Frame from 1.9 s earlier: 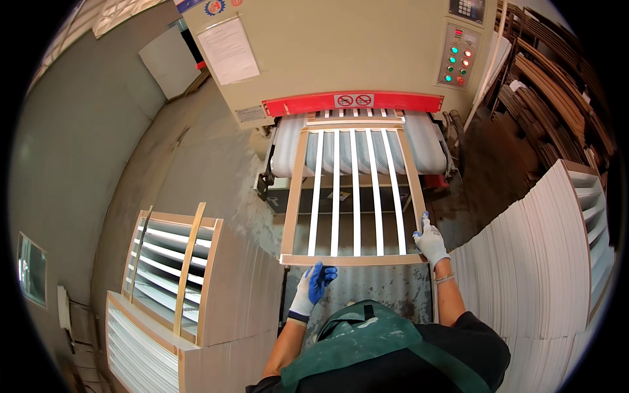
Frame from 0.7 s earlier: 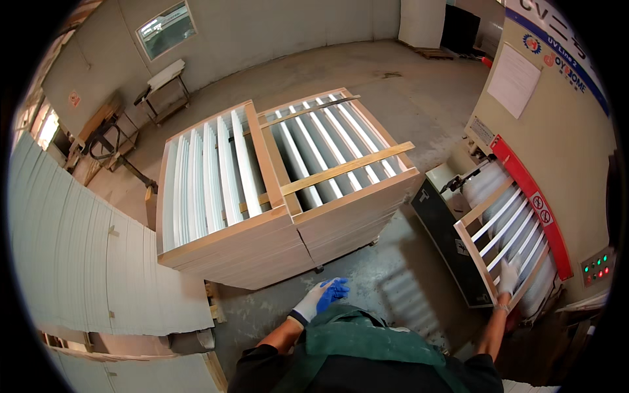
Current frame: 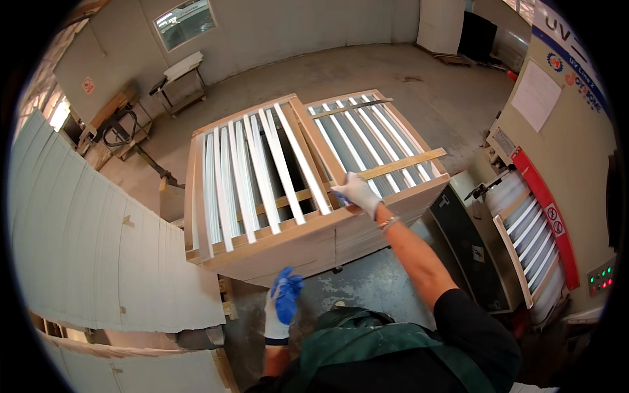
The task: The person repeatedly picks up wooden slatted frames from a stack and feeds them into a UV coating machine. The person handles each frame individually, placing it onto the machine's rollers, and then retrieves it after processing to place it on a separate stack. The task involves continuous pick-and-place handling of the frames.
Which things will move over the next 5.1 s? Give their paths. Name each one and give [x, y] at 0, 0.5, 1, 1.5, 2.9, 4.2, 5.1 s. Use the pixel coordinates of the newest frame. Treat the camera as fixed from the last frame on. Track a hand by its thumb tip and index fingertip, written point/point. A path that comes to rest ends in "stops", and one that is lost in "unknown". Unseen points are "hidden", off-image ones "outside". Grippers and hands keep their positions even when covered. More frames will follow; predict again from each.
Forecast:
wooden frame with white slats: [260, 172] [406, 211] [490, 285] [500, 293] [517, 272] [540, 241] [540, 241]
wooden frame with white slats: hidden [288, 174] [288, 174] [288, 174] [288, 174] [276, 177] [531, 279]
left hand: [280, 280]/[289, 272] [332, 281]/[345, 280] [418, 292]/[421, 300] [439, 293]/[441, 300] [421, 292]/[423, 296] [261, 287]/[274, 276] [427, 292]/[427, 298]
right hand: [333, 188]/[345, 186] [454, 284]/[461, 278] [469, 361]/[475, 362] [476, 361]/[481, 363] [509, 330]/[524, 325] [351, 196]/[355, 195] [473, 357]/[479, 356]

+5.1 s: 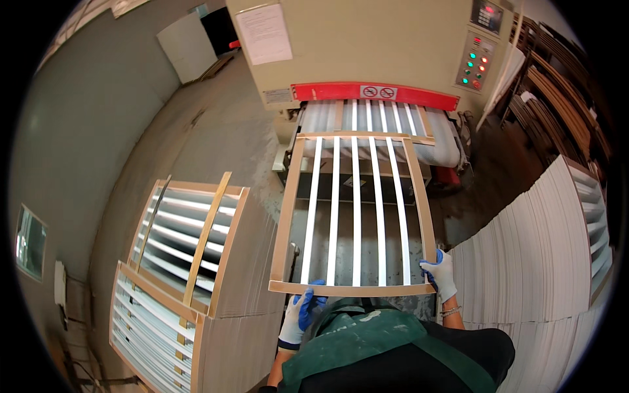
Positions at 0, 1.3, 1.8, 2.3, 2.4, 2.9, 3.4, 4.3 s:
wooden frame with white slats: [356, 208] [374, 171] [373, 158] [373, 144] [375, 125] stops
wooden frame with white slats: [152, 329] [152, 329] [152, 329] [152, 329] [152, 329] [151, 338] [195, 301] [393, 203]
left hand: [308, 289]/[320, 286] [333, 244]/[344, 242] [321, 272]/[331, 268] [289, 308]/[298, 299] [285, 317]/[292, 309] [254, 362]/[257, 352] [247, 376]/[253, 363] [329, 279]/[343, 279]
right hand: [421, 263]/[426, 256] [428, 215]/[439, 197] [427, 195]/[436, 177] [411, 167]/[418, 150] [364, 167]/[369, 153] [184, 311]/[189, 294] [268, 257]/[268, 250] [442, 260]/[451, 255]

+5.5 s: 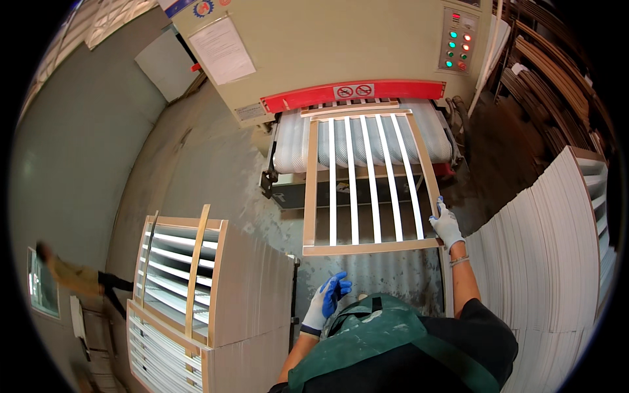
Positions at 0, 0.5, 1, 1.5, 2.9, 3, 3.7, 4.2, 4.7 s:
wooden frame with white slats: [369, 177] [370, 163] [361, 129] [361, 129] [361, 129] [361, 129] [361, 129] [361, 129] hidden
wooden frame with white slats: [165, 354] [165, 354] [165, 354] [150, 382] [348, 235] [352, 233] [361, 200] [357, 179] [357, 164]
left hand: [332, 279]/[344, 275] [306, 302]/[317, 294] [283, 335]/[290, 325] [259, 375]/[261, 365] [305, 310]/[319, 307] [309, 307]/[322, 304] [316, 271]/[329, 269] [318, 274]/[330, 268] [306, 299]/[315, 293]
right hand: [432, 218]/[441, 199] [431, 196]/[436, 177] [361, 175]/[367, 158] [192, 344]/[187, 322] [419, 279]/[431, 266] [420, 277]/[433, 264] [421, 239]/[436, 218] [420, 215]/[429, 194] [418, 195]/[425, 175]

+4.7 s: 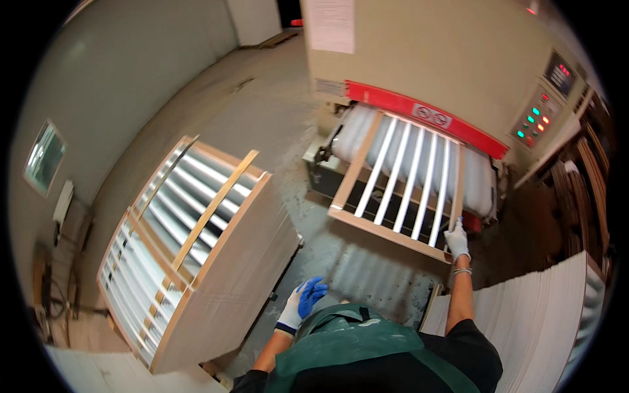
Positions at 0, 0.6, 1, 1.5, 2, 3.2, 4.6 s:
wooden frame with white slats: [406, 180] [417, 148] [417, 148] [417, 148] [417, 148] [417, 148] hidden
wooden frame with white slats: [141, 285] [141, 285] [132, 290] [145, 290] [198, 249] [425, 215] [419, 176]
left hand: [311, 282]/[321, 279] [251, 314]/[262, 307] [223, 336]/[228, 327] [182, 355]/[185, 343] [210, 340]/[221, 329] [344, 260]/[355, 266] [197, 242]/[186, 225]
right hand: [447, 231]/[461, 217] [379, 189]/[391, 173] [182, 282]/[179, 251] [194, 261]/[198, 246] [287, 251]/[295, 238] [446, 279]/[455, 275] [461, 237]/[465, 236]

